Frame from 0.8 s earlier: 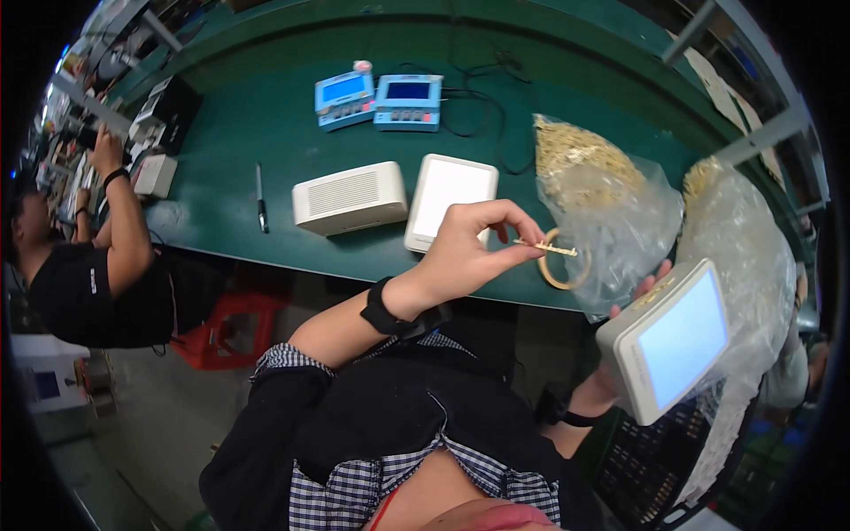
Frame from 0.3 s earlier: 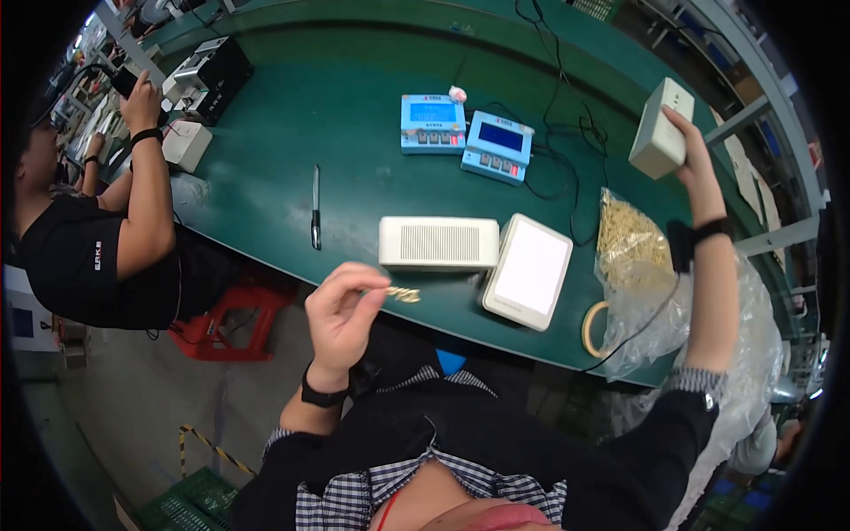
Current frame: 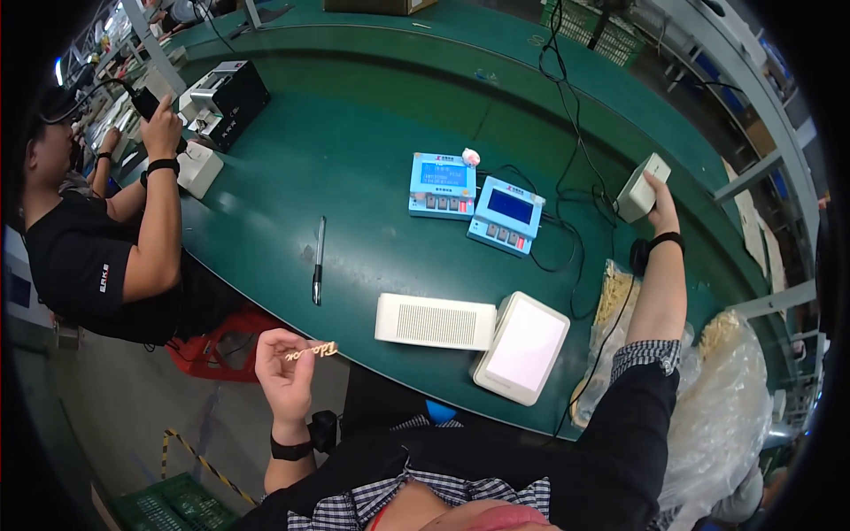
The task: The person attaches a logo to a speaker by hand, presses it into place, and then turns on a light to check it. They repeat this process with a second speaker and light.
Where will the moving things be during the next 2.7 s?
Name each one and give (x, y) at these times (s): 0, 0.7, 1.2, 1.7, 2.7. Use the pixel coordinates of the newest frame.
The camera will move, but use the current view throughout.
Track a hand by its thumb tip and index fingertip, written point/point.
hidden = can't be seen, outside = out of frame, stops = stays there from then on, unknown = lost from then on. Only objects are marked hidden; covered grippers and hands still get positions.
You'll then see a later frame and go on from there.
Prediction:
white speaker with light panel: (641, 187) (626, 222) stops
gold lettering logo: (312, 352) (432, 345) (432, 383) (444, 317) (439, 314)
left hand: (309, 346)/(294, 328) (429, 351)/(415, 273) (441, 396)/(429, 326) (390, 330)/(377, 296) (430, 307)/(416, 277)
right hand: (649, 165)/(644, 166) (598, 407)/(592, 342) (454, 395)/(455, 383) (462, 323)/(461, 312) (457, 320)/(454, 310)

